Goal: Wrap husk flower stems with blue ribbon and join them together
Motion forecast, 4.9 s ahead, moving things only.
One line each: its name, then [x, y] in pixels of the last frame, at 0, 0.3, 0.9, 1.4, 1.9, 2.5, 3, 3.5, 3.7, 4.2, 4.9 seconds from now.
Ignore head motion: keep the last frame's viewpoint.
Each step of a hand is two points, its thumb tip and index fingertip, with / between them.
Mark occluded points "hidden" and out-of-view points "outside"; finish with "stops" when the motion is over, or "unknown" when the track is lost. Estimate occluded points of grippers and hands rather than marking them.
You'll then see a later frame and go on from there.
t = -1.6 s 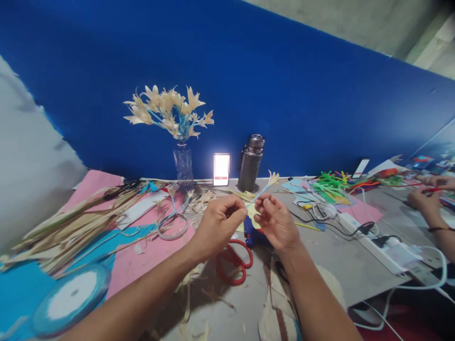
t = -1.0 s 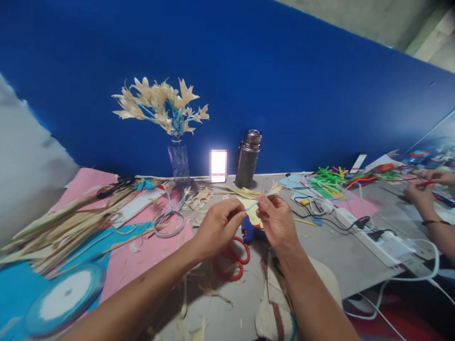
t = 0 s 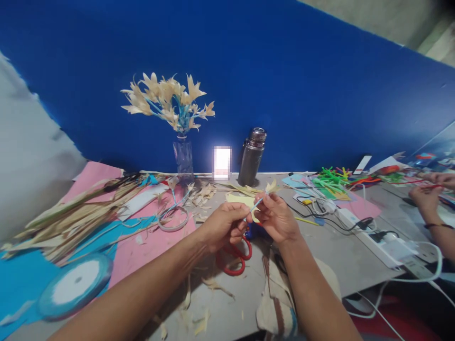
single husk flower with blue ribbon-wrapped stem: [259, 202] [261, 201] [260, 199] [266, 203] [265, 203] [266, 197] [258, 197] [237, 199] [192, 203] stops
left hand: [253, 209]/[249, 220] [252, 216]/[250, 222] [249, 208]/[247, 217] [259, 224]/[254, 230] [259, 217]/[251, 224] [247, 208]/[247, 216] [248, 214]/[248, 219] [229, 218]/[223, 224] [201, 214]/[194, 222] [191, 216]/[186, 227] [193, 217]/[189, 226]
right hand: [264, 197]/[265, 199] [266, 195]/[266, 199] [261, 194]/[264, 201] [266, 204]/[266, 204] [269, 200]/[269, 200] [270, 193]/[268, 193] [261, 195]/[261, 200] [253, 201]/[248, 199] [243, 198]/[240, 205] [201, 233]/[195, 240] [205, 225]/[198, 229]

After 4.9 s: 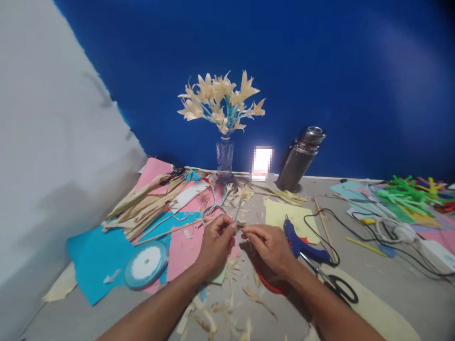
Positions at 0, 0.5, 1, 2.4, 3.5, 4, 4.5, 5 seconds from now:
single husk flower with blue ribbon-wrapped stem: [239, 207] [238, 204] [247, 212] [242, 207] [238, 210] [240, 211] [254, 224] [275, 206]
left hand: [237, 223]/[233, 230] [236, 224]/[232, 232] [246, 231]/[239, 238] [242, 229]/[238, 237] [242, 228]/[237, 236] [243, 229]/[237, 235] [246, 237]/[242, 243] [222, 217]/[224, 219]
right hand: [248, 233]/[241, 235] [251, 227]/[247, 242] [253, 229]/[255, 243] [248, 231]/[242, 232] [251, 236]/[249, 246] [249, 232]/[246, 237] [248, 228]/[251, 234] [266, 210]/[269, 220]

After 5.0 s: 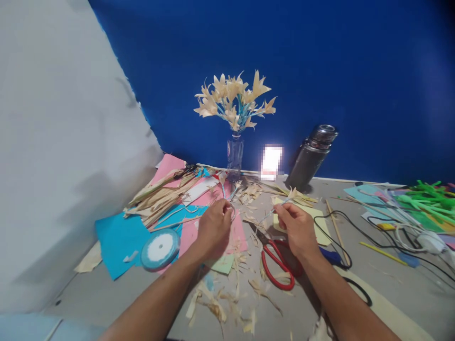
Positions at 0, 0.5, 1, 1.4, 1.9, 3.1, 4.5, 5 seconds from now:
single husk flower with blue ribbon-wrapped stem: [284, 204] [274, 212] [281, 207] [275, 211] [270, 217] [285, 208] [269, 215] [266, 216]
forked sprig of two husk flowers with blue stems: [226, 198] [222, 192] [250, 206] [258, 218] [257, 227] [249, 221] [249, 221] [243, 219]
left hand: [231, 212]/[233, 215] [220, 196]/[221, 200] [259, 220]/[251, 224] [257, 220]/[254, 225] [265, 238]/[265, 232] [256, 227]/[256, 229] [258, 225]/[253, 230] [254, 222]/[247, 227]
right hand: [274, 206]/[277, 217] [273, 208]/[274, 219] [281, 207]/[282, 217] [274, 209]/[270, 214] [273, 212]/[267, 214] [281, 204]/[281, 213] [268, 212]/[269, 220] [259, 219]/[259, 222]

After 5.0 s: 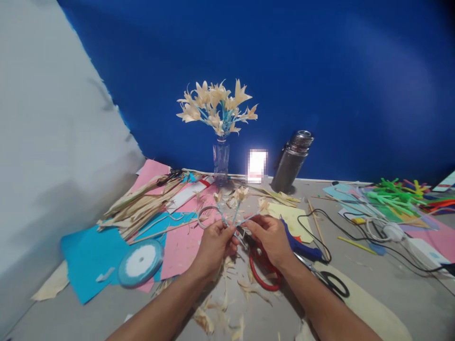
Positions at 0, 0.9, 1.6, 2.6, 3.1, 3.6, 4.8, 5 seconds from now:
single husk flower with blue ribbon-wrapped stem: [251, 218] [249, 219] [249, 221] [258, 217] [254, 212] [272, 201] [266, 205] [262, 209]
forked sprig of two husk flowers with blue stems: [230, 223] [228, 220] [232, 222] [233, 225] [239, 229] [239, 227] [244, 232] [243, 231]
left hand: [239, 225]/[234, 231] [237, 223]/[233, 229] [241, 226]/[236, 233] [239, 226]/[240, 219] [248, 238]/[248, 239] [246, 231]/[247, 236] [251, 236]/[255, 232] [250, 235]/[254, 232]
right hand: [244, 222]/[245, 224] [238, 229]/[237, 231] [244, 224]/[242, 233] [251, 217]/[250, 226] [250, 225]/[248, 227] [263, 206]/[264, 215] [258, 211]/[259, 222] [254, 214]/[257, 224]

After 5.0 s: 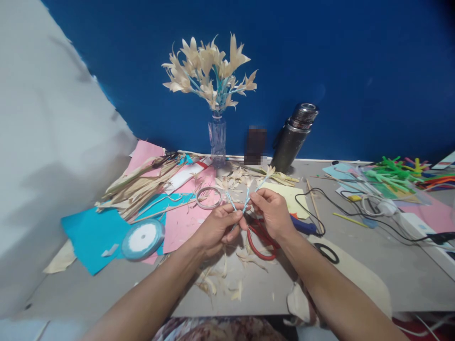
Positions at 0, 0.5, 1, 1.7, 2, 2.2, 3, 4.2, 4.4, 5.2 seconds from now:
single husk flower with blue ribbon-wrapped stem: [259, 188] [271, 181] [268, 184] [265, 184] [265, 184] [265, 184] [265, 186] [249, 196] [250, 195] [244, 169]
forked sprig of two husk flowers with blue stems: [240, 208] [239, 207] [240, 208] [240, 207] [240, 209] [239, 209] [238, 208] [234, 208] [235, 207] [218, 186]
left hand: [246, 212]/[251, 210] [245, 210]/[246, 211] [246, 210]/[247, 210] [247, 211]/[245, 211] [248, 212]/[247, 213] [247, 211]/[246, 212] [245, 210]/[244, 214] [242, 211]/[240, 211] [242, 211]/[240, 211] [223, 192]/[222, 187]
right hand: [251, 192]/[254, 203] [259, 187]/[261, 197] [257, 188]/[258, 199] [254, 190]/[255, 201] [253, 192]/[256, 201] [252, 192]/[255, 201] [252, 192]/[254, 200] [243, 199]/[248, 208] [243, 199]/[248, 208] [242, 202]/[243, 206]

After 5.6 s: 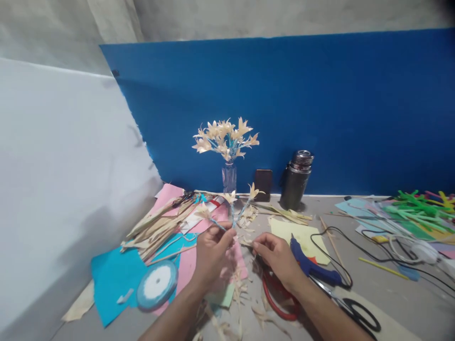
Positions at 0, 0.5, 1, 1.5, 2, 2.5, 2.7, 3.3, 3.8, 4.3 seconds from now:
single husk flower with blue ribbon-wrapped stem: [244, 208] [256, 215] [274, 228] [273, 231] [267, 233] [267, 235] [266, 234] [269, 233] [270, 234] [265, 232]
forked sprig of two husk flowers with blue stems: [227, 224] [238, 232] [253, 239] [250, 239] [249, 241] [250, 240] [250, 242] [253, 244] stops
left hand: [236, 229]/[234, 229] [245, 237]/[242, 236] [261, 246]/[258, 244] [257, 243]/[252, 241] [259, 244]/[253, 242] [257, 244]/[253, 241] [257, 247]/[254, 247] [258, 254]/[259, 247] [253, 253]/[256, 245] [253, 258]/[257, 261]
right hand: [253, 243]/[255, 251] [259, 237]/[260, 245] [264, 235]/[265, 241] [262, 237]/[262, 242] [259, 238]/[262, 245] [258, 241]/[261, 249] [257, 241]/[260, 244] [259, 239]/[261, 241] [258, 239]/[262, 245] [257, 243]/[261, 252]

